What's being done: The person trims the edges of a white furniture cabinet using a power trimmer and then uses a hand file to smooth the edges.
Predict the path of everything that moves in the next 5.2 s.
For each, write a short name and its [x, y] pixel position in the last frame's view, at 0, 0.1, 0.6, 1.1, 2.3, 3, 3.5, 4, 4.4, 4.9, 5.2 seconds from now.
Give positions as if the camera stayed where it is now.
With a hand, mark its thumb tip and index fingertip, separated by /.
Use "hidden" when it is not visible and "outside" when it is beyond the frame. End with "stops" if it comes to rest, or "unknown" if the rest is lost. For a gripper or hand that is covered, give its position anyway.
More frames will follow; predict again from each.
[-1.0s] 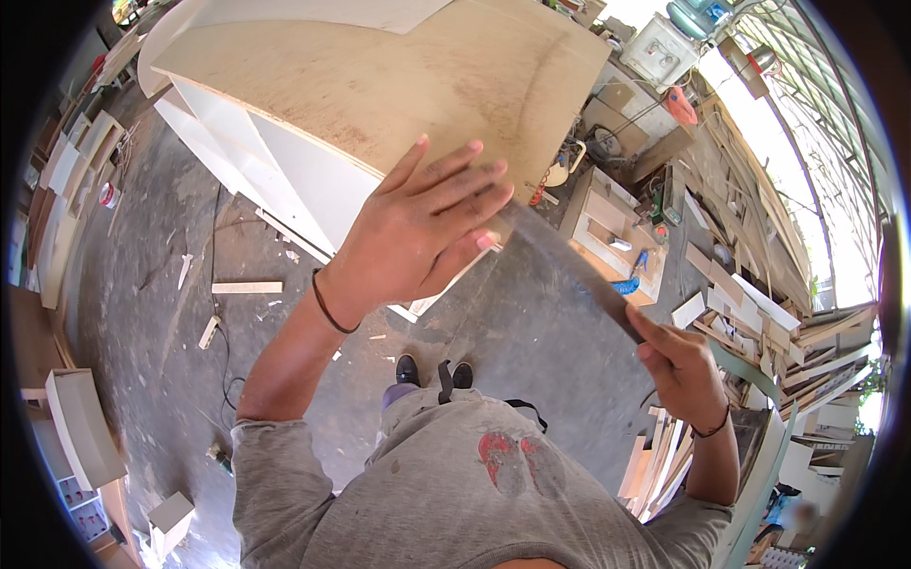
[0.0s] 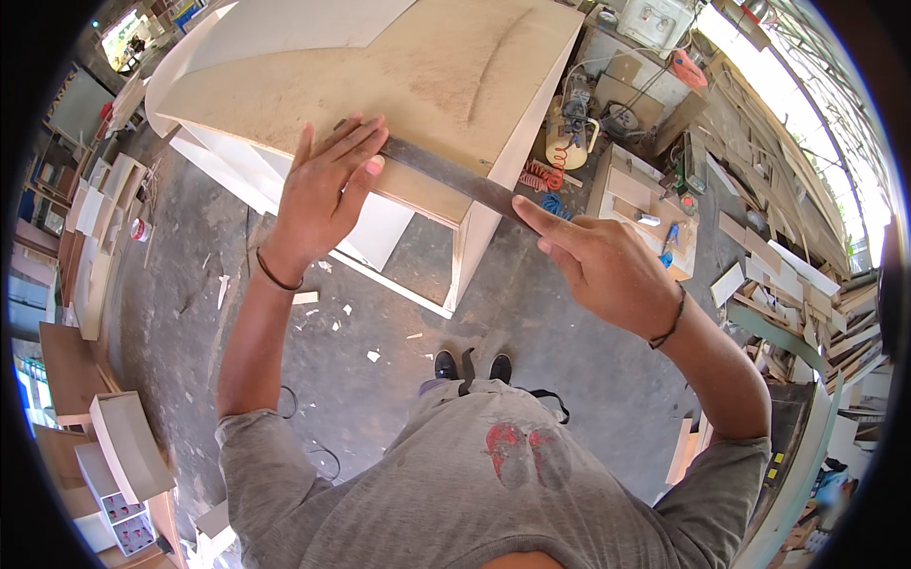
flat metal hand file: [448, 174] [459, 198] [475, 206] [476, 210] [439, 206] [419, 171] [419, 198] [402, 170] [413, 198] [486, 215] [469, 176]
left hand: [371, 162]/[379, 129] [394, 190]/[399, 156] [411, 208]/[411, 163] [409, 217]/[412, 169] [397, 218]/[385, 163] [380, 186]/[370, 134] [378, 211]/[369, 155] [358, 174]/[343, 132] [372, 215]/[354, 159] [423, 266]/[419, 196] [404, 220]/[408, 161]
right hand: [554, 250]/[525, 201] [573, 280]/[546, 228] [586, 288]/[559, 241] [585, 289]/[559, 245] [559, 279]/[527, 232] [537, 239]/[507, 192] [537, 272]/[503, 226] [506, 234]/[473, 194] [523, 250]/[493, 217] [601, 271]/[574, 226] [582, 217]/[549, 179]

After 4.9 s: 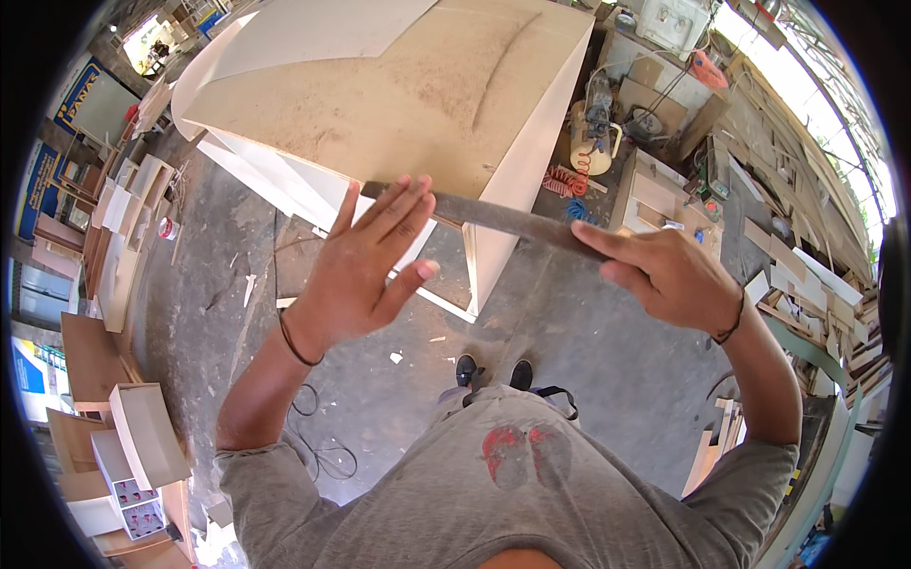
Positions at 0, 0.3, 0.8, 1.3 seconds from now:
flat metal hand file: [491, 216] [476, 178] [462, 173] [470, 164]
left hand: [430, 265]/[427, 198] [413, 221]/[417, 164] [398, 200]/[390, 152] [402, 168]/[397, 134]
right hand: [609, 272]/[581, 227] [590, 218]/[555, 179] [571, 215]/[537, 173] [578, 208]/[551, 172]

